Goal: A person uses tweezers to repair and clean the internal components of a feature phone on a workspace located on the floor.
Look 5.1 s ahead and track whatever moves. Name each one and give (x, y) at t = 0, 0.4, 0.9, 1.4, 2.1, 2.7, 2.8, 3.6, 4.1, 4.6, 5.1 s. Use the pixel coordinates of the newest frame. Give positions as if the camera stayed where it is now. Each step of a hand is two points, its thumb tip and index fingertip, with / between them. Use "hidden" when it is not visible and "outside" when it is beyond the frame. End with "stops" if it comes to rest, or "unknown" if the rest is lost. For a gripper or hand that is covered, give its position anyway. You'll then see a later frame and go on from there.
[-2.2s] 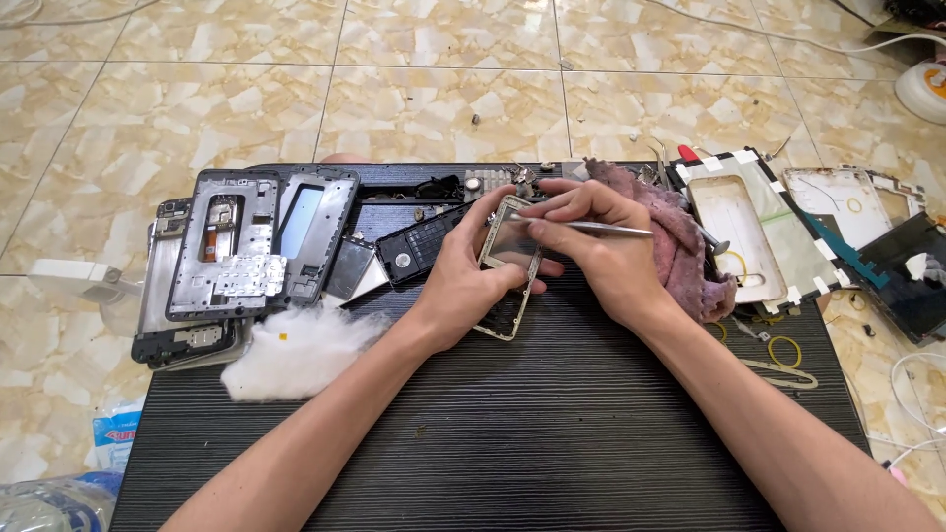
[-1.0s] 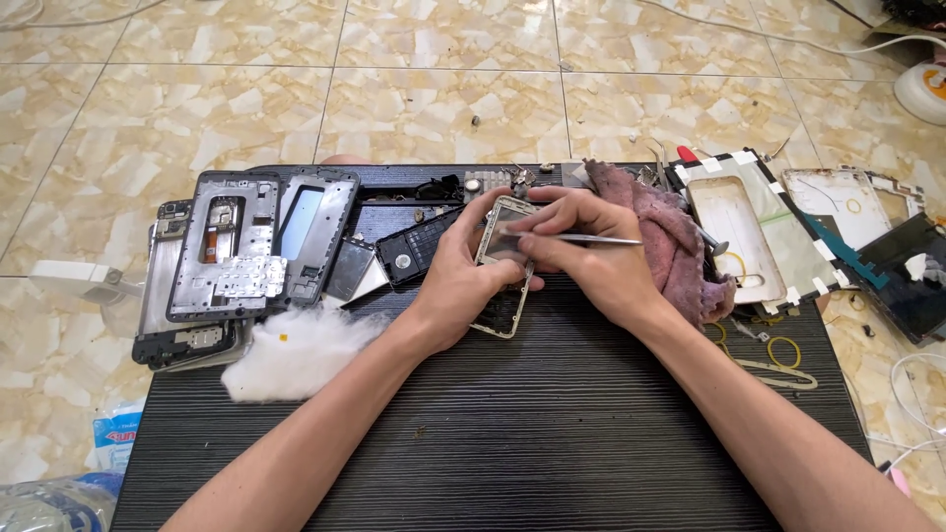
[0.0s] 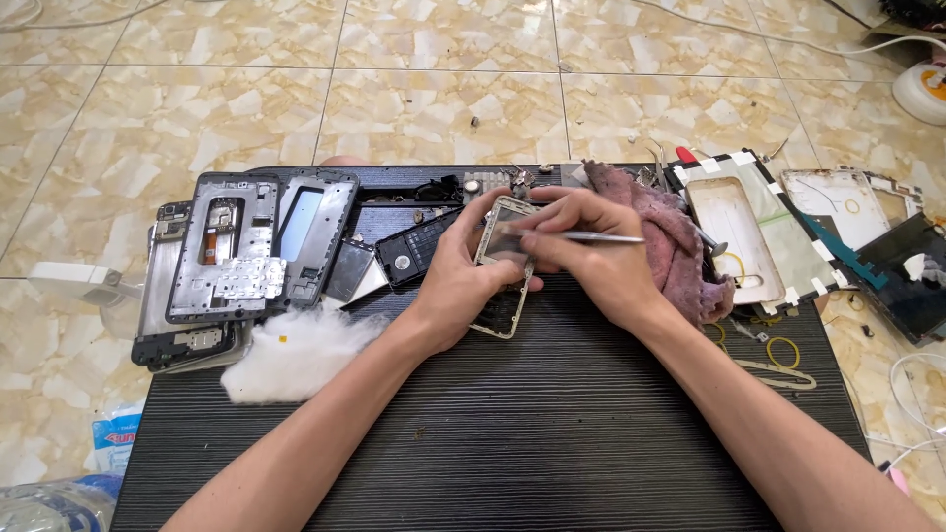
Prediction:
metal tweezers: (576, 235) (577, 230) (575, 236) (568, 243) (574, 236) (569, 240) (570, 237) (580, 225) (580, 223) (580, 225) (598, 215)
left hand: (514, 272)/(505, 193) (516, 272)/(511, 189) (513, 274)/(507, 190) (514, 272)/(503, 187) (515, 278)/(499, 190) (520, 278)/(495, 181) (519, 276)/(494, 181) (520, 275)/(499, 179) (521, 274)/(502, 179) (519, 272)/(500, 178) (495, 221)/(504, 176)
right hand: (519, 243)/(541, 239) (521, 238)/(542, 235) (516, 248)/(536, 242) (513, 253)/(532, 248) (519, 241)/(539, 240) (517, 246)/(538, 243) (514, 246)/(535, 246) (523, 226)/(546, 226) (524, 226)/(545, 225) (523, 229)/(544, 228) (553, 213)/(575, 215)

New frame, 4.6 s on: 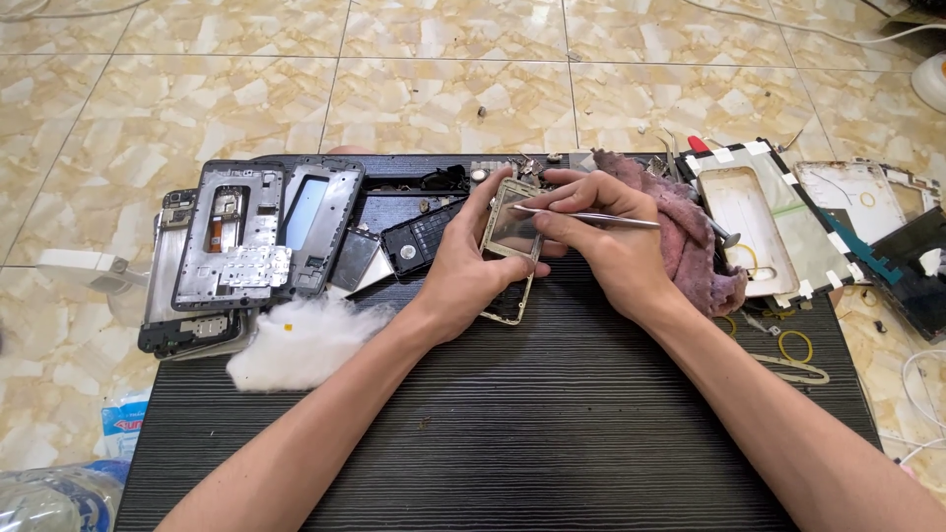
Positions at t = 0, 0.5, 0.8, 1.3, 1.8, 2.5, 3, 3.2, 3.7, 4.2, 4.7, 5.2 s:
metal tweezers: (588, 216) (608, 206) (612, 206) (612, 208) (590, 216) (583, 225) (586, 216) (590, 221) (612, 202) (618, 196) (606, 198) (604, 201)
left hand: (526, 265)/(507, 168) (502, 212)/(510, 166) (512, 231)/(508, 165) (502, 213)/(511, 188) (526, 252)/(518, 177) (531, 251)/(527, 183) (530, 251)/(526, 183) (528, 250)/(503, 180) (523, 207)/(508, 151) (540, 236)/(489, 176) (540, 236)/(497, 173) (530, 229)/(498, 173)
right hand: (530, 221)/(551, 219) (560, 203)/(584, 205) (567, 204)/(591, 204) (571, 204)/(592, 205) (537, 223)/(557, 218) (527, 232)/(547, 227) (529, 221)/(551, 218) (531, 226)/(554, 225) (567, 190)/(584, 194) (577, 184)/(588, 188) (562, 200)/(572, 187) (558, 203)/(570, 190)

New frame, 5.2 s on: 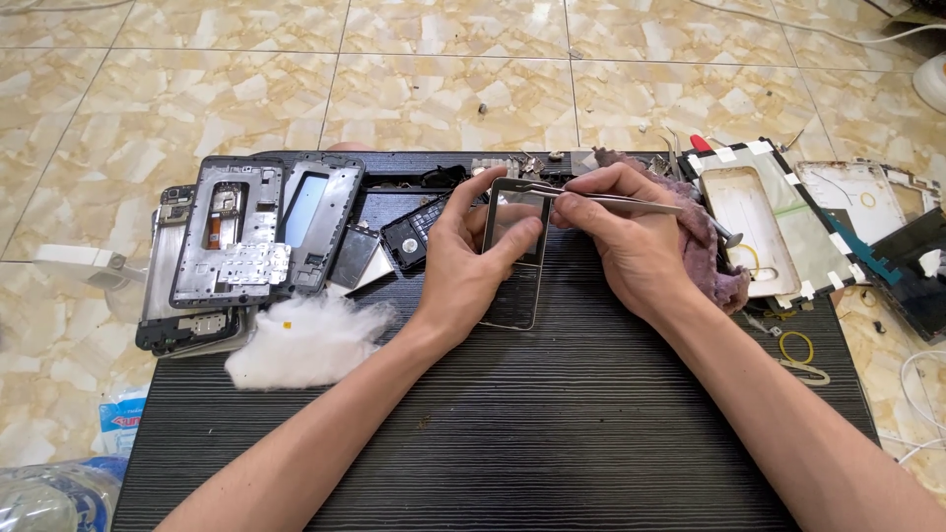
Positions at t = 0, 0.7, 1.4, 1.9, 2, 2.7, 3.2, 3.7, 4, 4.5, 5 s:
left hand: (533, 227)/(502, 170) (533, 224)/(515, 188) (538, 226)/(522, 202) (545, 236)/(531, 214) (545, 235)/(531, 213) (538, 228)/(534, 212) (535, 226)/(532, 211) stops
right hand: (561, 202)/(573, 189) (580, 191)/(581, 187) (577, 192)/(580, 188) (577, 182)/(586, 190) (577, 182)/(588, 191) (581, 180)/(581, 186) (582, 181)/(592, 189) (580, 182)/(594, 192) (585, 180)/(591, 184) (576, 187)/(583, 183) (577, 187)/(587, 186)

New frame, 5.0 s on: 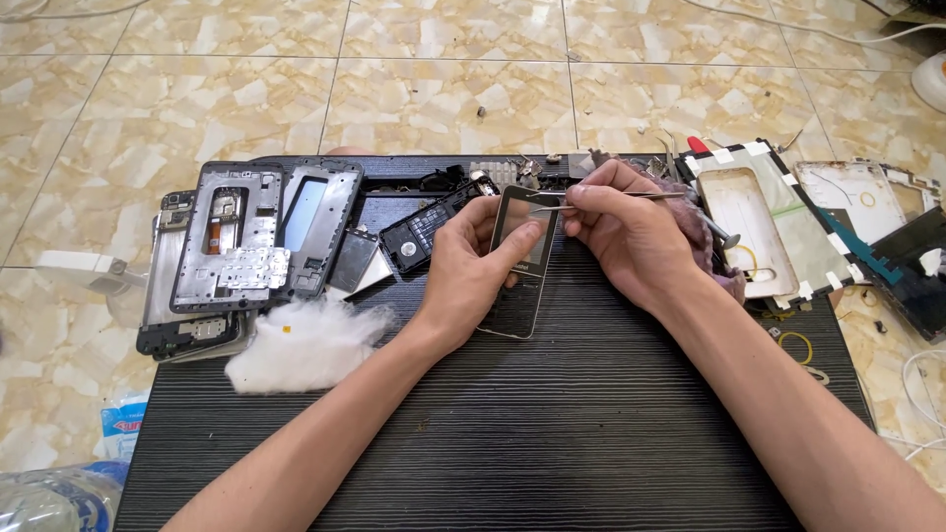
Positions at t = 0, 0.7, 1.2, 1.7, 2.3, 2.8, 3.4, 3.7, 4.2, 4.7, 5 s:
metal tweezers: (608, 199) (607, 202) (610, 201) (611, 199) (617, 197) (602, 226) (603, 224) (596, 224) hidden hidden hidden
left hand: (535, 231)/(524, 211) (540, 235)/(529, 213) (531, 228)/(527, 209) (521, 221)/(524, 205) (527, 221)/(523, 210) (531, 220)/(529, 192) (494, 183)/(549, 218) (508, 180)/(554, 245) (512, 179)/(557, 250) (513, 181)/(555, 240) (506, 180)/(551, 237)
right hand: (575, 191)/(585, 190) (571, 192)/(589, 196) (577, 188)/(590, 192) (582, 186)/(591, 187) (601, 164)/(603, 176) (547, 210)/(531, 180) (540, 204)/(554, 197) (521, 234)/(529, 216) (510, 255)/(529, 224) (502, 249)/(524, 224) (500, 251)/(522, 225)

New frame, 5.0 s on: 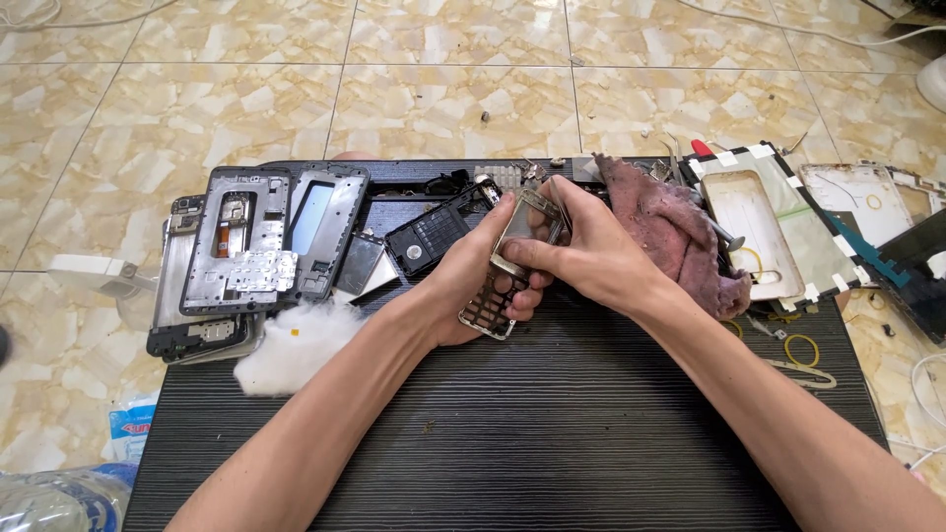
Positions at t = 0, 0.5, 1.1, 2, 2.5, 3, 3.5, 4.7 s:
feature phone front housing: (513, 265) (513, 264) (514, 264) (522, 252) (533, 255) (524, 261) (516, 270) (499, 261)
metal tweezers: hidden hidden hidden (585, 239) (584, 233) (589, 227) (602, 222) (597, 201)
left hand: (506, 182)/(551, 238) (505, 182)/(550, 238) (499, 182)/(552, 236) (517, 185)/(555, 231) (545, 209)/(543, 230) (553, 224)/(515, 221) (539, 232)/(512, 216) (514, 211)/(499, 192)
right hand: (501, 252)/(522, 225) (498, 255)/(520, 227) (506, 249)/(521, 222) (526, 228)/(528, 202) (540, 221)/(519, 177) (554, 224)/(531, 185) (611, 155)/(556, 187) (543, 203)/(573, 191)

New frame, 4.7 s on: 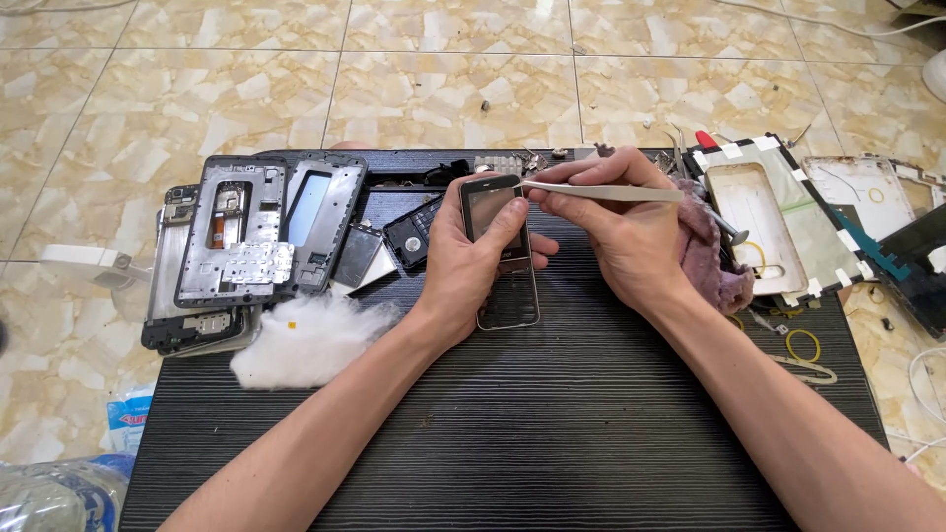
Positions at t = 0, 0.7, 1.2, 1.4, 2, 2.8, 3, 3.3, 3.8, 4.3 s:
left hand: (517, 202)/(502, 182) (515, 204)/(499, 180) (515, 204)/(498, 181) (516, 206)/(497, 181) (520, 208)/(504, 185) (514, 208)/(501, 190) (525, 219)/(506, 192) stops
right hand: (548, 194)/(578, 181) (548, 188)/(580, 180) (548, 188)/(577, 181) (547, 188)/(575, 181) (553, 187)/(580, 189) (534, 194)/(565, 200) (536, 195)/(567, 201) (548, 193)/(581, 199) (560, 191)/(591, 193) (554, 191)/(587, 192)

